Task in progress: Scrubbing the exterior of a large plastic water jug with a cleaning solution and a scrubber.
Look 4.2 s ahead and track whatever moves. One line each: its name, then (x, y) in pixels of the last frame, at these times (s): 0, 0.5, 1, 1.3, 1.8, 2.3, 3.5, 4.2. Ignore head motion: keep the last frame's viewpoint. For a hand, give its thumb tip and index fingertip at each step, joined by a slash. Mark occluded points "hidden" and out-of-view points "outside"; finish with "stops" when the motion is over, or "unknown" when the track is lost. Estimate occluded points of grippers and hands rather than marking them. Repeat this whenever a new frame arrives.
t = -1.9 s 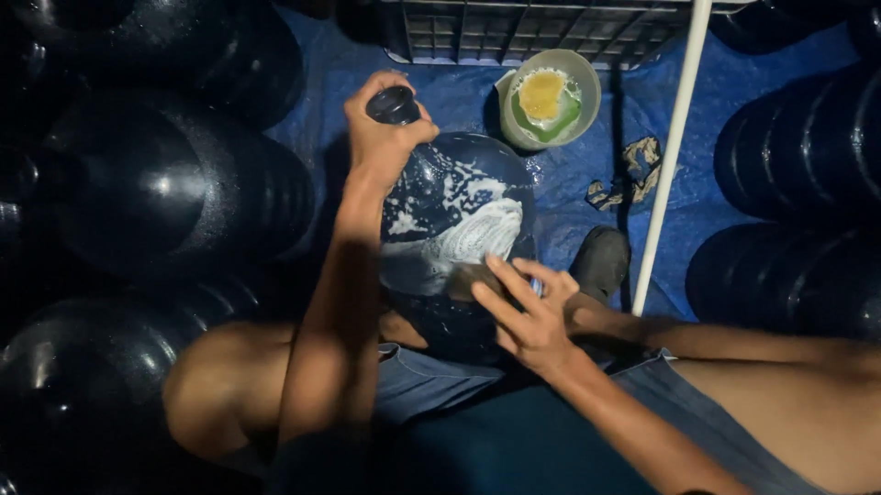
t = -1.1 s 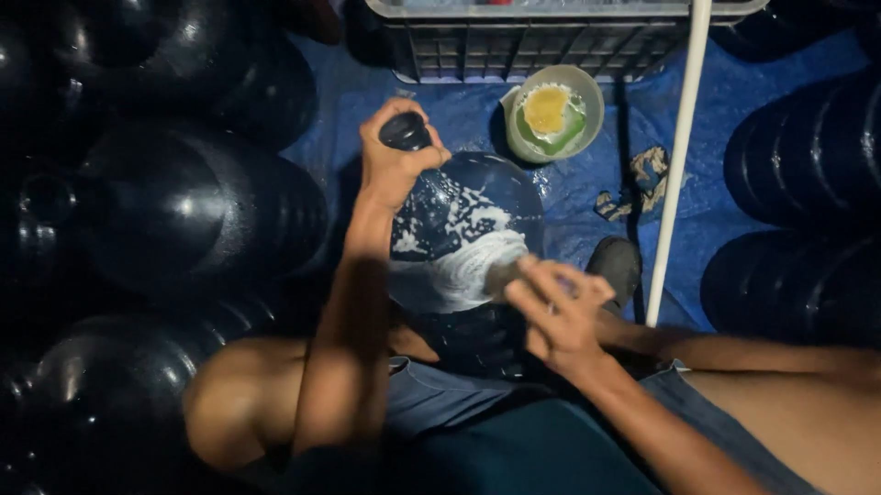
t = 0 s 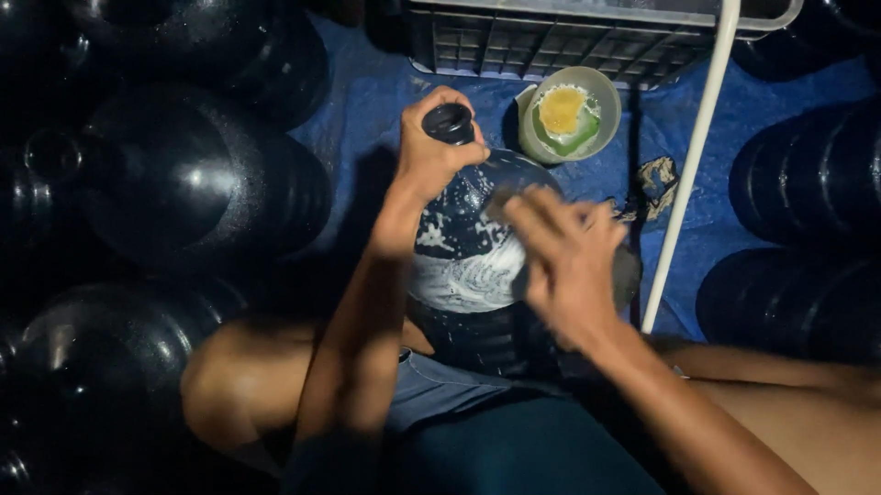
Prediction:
large soapy blue water jug: (482, 253) (482, 251) (487, 241) (483, 241) (474, 229) (465, 243) (456, 237) (458, 240)
small brown scrub brush: (504, 208) (494, 213) (592, 147) (576, 114) (570, 118) (517, 208) (544, 199) (536, 206)
left hand: (490, 148)/(472, 118) (490, 149)/(473, 119) (486, 145)/(468, 110) (474, 146)/(434, 101) (467, 123)/(428, 98) (444, 123)/(411, 100) (435, 125)/(410, 106) (437, 127)/(408, 106)
right hand: (541, 259)/(511, 203) (538, 259)/(502, 208) (607, 164)/(593, 133) (583, 120)/(573, 102) (579, 126)/(573, 110) (538, 238)/(527, 199) (551, 239)/(545, 209) (546, 247)/(539, 214)

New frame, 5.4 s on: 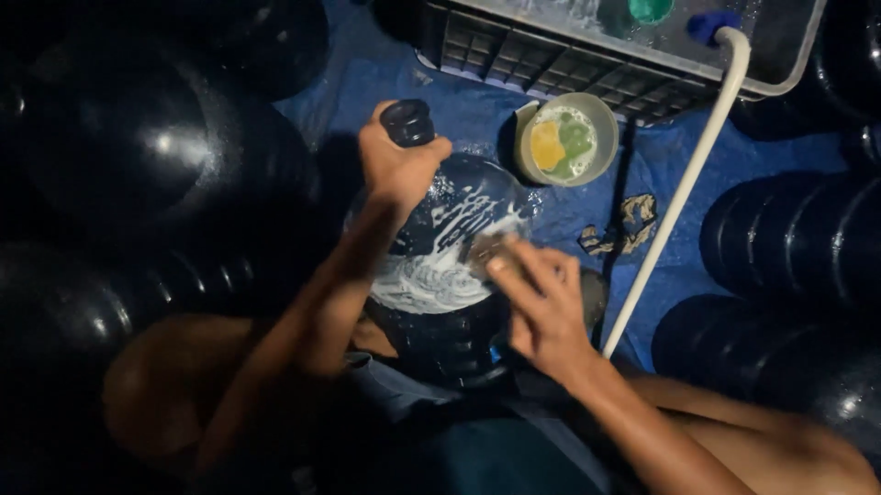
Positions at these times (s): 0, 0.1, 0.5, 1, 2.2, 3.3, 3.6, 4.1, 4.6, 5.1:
large soapy blue water jug: (440, 258) (439, 260) (438, 254) (441, 255) (438, 255) (451, 263) (452, 262) (459, 266) (459, 266) (464, 274)
small brown scrub brush: (489, 256) (524, 219) (510, 219) (491, 246) (470, 267) (504, 216) (491, 231) (522, 196) (484, 230) (535, 195)
left hand: (438, 142)/(419, 118) (436, 143)/(417, 118) (438, 143)/(416, 116) (436, 141)/(414, 115) (427, 139)/(404, 107) (456, 154)/(444, 129) (458, 153)/(445, 128) (480, 160)/(469, 131) (489, 162)/(475, 134) (503, 126)/(501, 136)
right hand: (520, 294)/(493, 257) (538, 271)/(522, 228) (532, 275)/(510, 233) (516, 283)/(506, 252) (502, 298)/(496, 271) (526, 273)/(510, 222) (523, 286)/(503, 238) (547, 257)/(519, 204) (522, 280)/(490, 231) (527, 229)/(538, 192)

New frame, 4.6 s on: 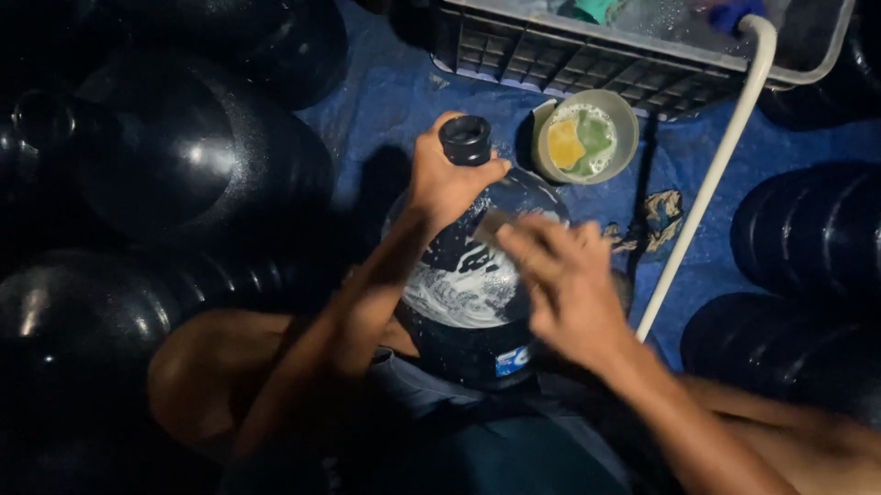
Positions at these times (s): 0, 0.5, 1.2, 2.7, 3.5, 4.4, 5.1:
large soapy blue water jug: (474, 267) (478, 273) (470, 263) (458, 255) (461, 258) (472, 262) (472, 257)
small brown scrub brush: (496, 230) (547, 194) (556, 204) (511, 262) (547, 220) (480, 253) (450, 285)
left hand: (501, 163)/(486, 136) (511, 127)/(510, 137) (488, 153)/(433, 123) (443, 149)/(421, 120) (455, 150)/(434, 113) (477, 160)/(459, 121) (496, 149)/(452, 119)
right hand: (535, 278)/(501, 231) (540, 228)/(550, 191) (561, 243)/(559, 197) (524, 290)/(524, 257) (551, 270)/(549, 231) (526, 295)/(501, 253) (475, 355)/(467, 286)

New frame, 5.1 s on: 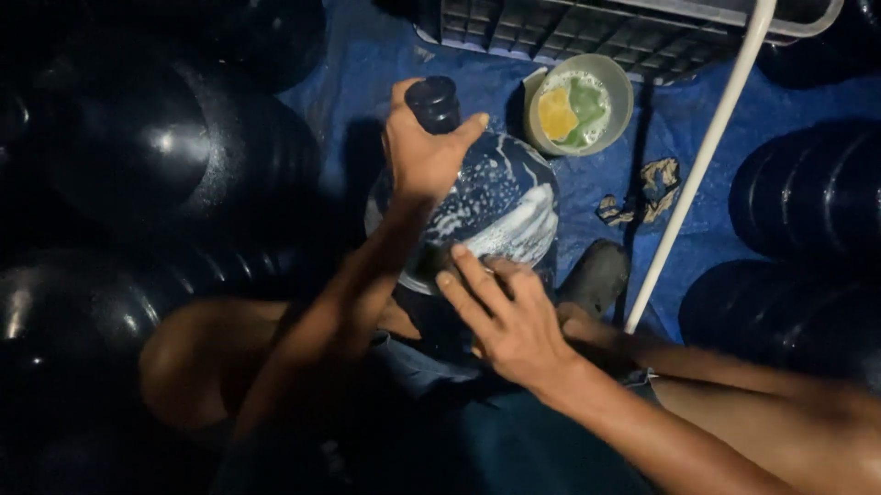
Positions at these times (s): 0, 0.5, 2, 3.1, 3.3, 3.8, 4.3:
small brown scrub brush: (438, 264) (527, 209) (488, 248) (527, 182) (477, 227) (546, 201) (497, 204)
left hand: (482, 118)/(435, 86) (441, 123)/(410, 81) (426, 119)/(407, 92) (454, 142)/(441, 106) (454, 139)/(442, 103) (449, 136)/(433, 100) (454, 142)/(443, 107)
right hand: (466, 335)/(455, 264) (531, 256)/(534, 229) (505, 271)/(502, 244) (548, 238)/(525, 184) (523, 265)/(488, 222) (548, 241)/(547, 207) (538, 243)/(510, 207)

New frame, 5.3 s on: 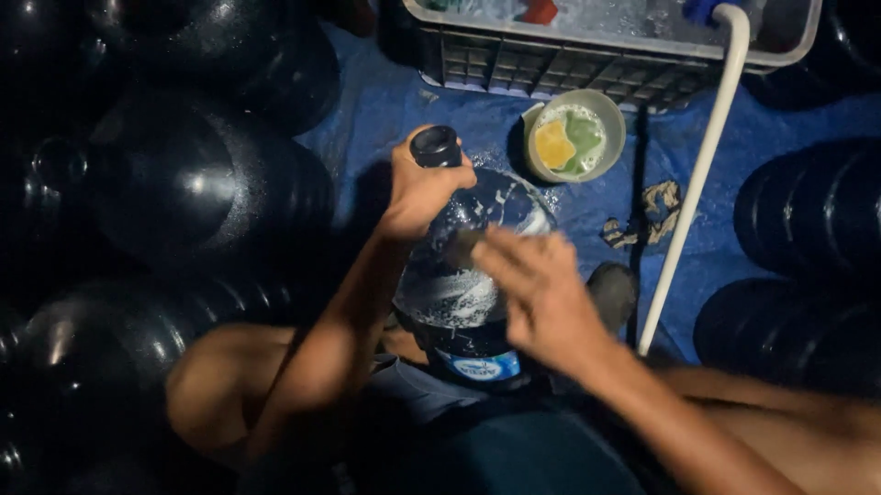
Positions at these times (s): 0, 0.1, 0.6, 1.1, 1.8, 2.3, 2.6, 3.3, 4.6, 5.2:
large soapy blue water jug: (471, 269) (472, 270) (461, 265) (454, 264) (454, 265) (457, 266) (461, 267) (466, 269) (478, 271) (459, 268)
small brown scrub brush: (465, 247) (519, 201) (497, 226) (537, 233) (538, 227) (497, 250) (486, 235) (482, 238) (509, 198) (519, 239)
left hand: (473, 179)/(464, 149) (471, 179)/(464, 149) (453, 175)/(441, 143) (438, 168)/(425, 138) (429, 167)/(418, 138) (440, 179)/(429, 143) (449, 183)/(439, 146) (463, 190)/(456, 151) (484, 133)/(487, 144) (455, 162)/(420, 136)
right hand: (517, 286)/(480, 246) (538, 246)/(510, 207) (523, 262)/(509, 230) (531, 266)/(535, 244) (534, 258)/(539, 234) (532, 268)/(514, 240) (532, 257)/(501, 225) (525, 266)/(491, 234) (506, 242)/(508, 194) (533, 268)/(526, 230)

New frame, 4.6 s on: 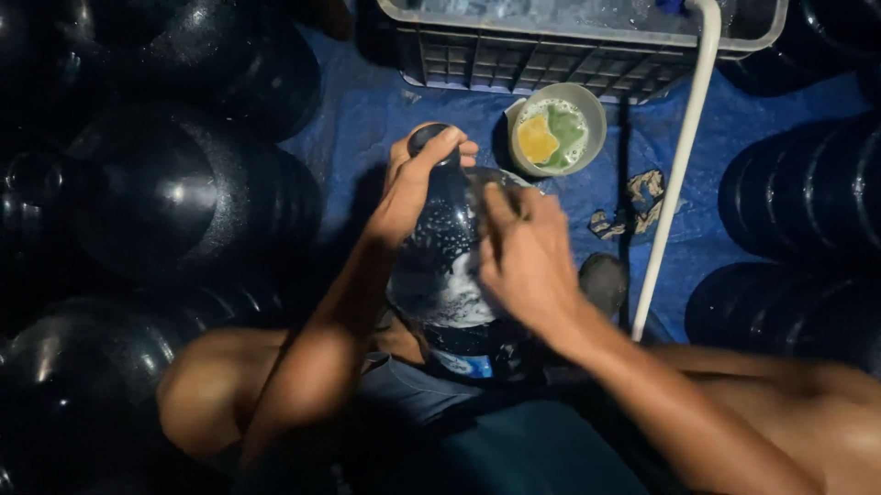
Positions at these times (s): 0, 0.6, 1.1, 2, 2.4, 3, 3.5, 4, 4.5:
large soapy blue water jug: (463, 267) (444, 265) (441, 263) (443, 264) (450, 261) (448, 264) (439, 263) stops
small brown scrub brush: (490, 193) (501, 233) (500, 228) (518, 216) (464, 227) (521, 210) (515, 253) (514, 202) (527, 236)
left hand: (461, 129)/(466, 140) (436, 160)/(399, 135) (411, 158)/(389, 139) (423, 169)/(405, 139) (435, 170)/(419, 141) (432, 171)/(416, 143) (415, 168)/(399, 142) (423, 173)/(408, 144) (427, 180)/(413, 146)
right hand: (489, 237)/(489, 189) (516, 262)/(506, 223) (509, 261)/(512, 237) (527, 257)/(519, 224) (515, 261)/(481, 223) (527, 252)/(524, 220) (520, 284)/(518, 261) (526, 241)/(520, 215) (533, 276)/(530, 244)

